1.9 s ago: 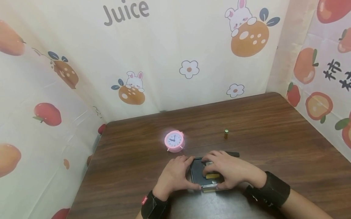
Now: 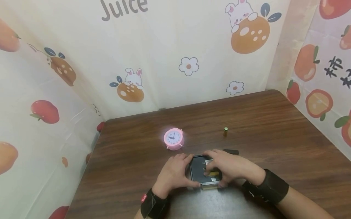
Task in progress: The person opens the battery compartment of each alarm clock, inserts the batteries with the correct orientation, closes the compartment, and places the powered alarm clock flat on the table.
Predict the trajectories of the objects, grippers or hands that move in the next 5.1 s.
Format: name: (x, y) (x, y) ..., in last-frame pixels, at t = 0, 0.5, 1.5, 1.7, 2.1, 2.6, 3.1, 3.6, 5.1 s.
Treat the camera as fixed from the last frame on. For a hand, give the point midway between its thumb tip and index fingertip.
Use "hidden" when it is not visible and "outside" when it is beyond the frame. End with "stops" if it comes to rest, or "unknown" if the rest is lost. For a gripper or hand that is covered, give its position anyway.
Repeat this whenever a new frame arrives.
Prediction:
right hand: (213, 184) (213, 184) (207, 175) (205, 174) (212, 184) (213, 184) (211, 183) (210, 184) (213, 164)

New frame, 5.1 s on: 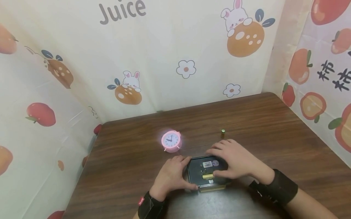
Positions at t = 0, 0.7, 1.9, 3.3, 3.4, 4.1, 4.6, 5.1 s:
right hand: (210, 166) (222, 152) (230, 155) (231, 158) (231, 158) (231, 157) (231, 154) (228, 154)

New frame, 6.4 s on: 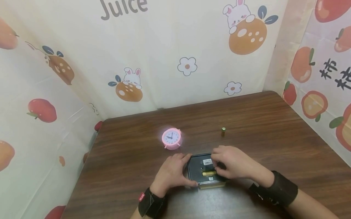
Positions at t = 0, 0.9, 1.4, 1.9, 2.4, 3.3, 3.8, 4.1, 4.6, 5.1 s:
black battery cover: (211, 167) (207, 173) stops
right hand: (218, 170) (214, 177) (212, 177) (214, 178) (212, 177) (215, 177) (212, 176) (214, 176) (211, 175) (208, 165)

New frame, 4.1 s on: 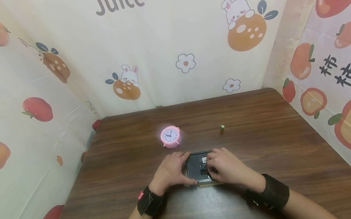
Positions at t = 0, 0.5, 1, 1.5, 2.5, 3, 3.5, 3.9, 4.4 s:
right hand: (213, 175) (210, 173) (207, 163) stops

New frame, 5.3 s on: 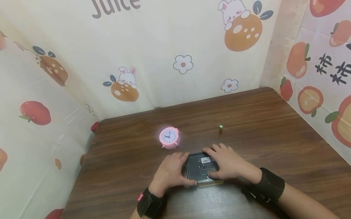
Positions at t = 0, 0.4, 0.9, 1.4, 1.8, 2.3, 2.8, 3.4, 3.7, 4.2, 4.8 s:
black battery cover: (207, 172) (207, 172) (207, 172) (208, 169) (208, 169) (204, 169) (200, 170) (198, 171) hidden hidden hidden
left hand: (194, 169) (193, 169) (194, 170) (194, 171) (196, 173) (196, 172) (196, 171) (200, 168) stops
right hand: (206, 164) (212, 166) (219, 167) (220, 163) (219, 162) (213, 162) (206, 164) (206, 165) (204, 167) (203, 167) (209, 170)

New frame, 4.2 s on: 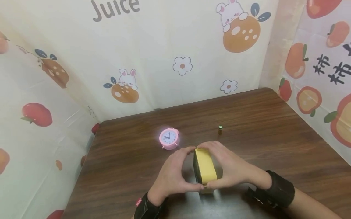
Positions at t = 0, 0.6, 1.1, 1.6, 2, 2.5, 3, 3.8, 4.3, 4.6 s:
yellow square alarm clock with black back: (205, 170) (203, 170) (202, 170) (201, 170) (200, 171) (201, 173) (201, 175) stops
left hand: (201, 168) (199, 169) (198, 169) (196, 169) (192, 170) (190, 175) (189, 178) stops
right hand: (202, 167) (208, 170) (206, 174) (206, 172) (205, 172) (206, 173) (206, 175) stops

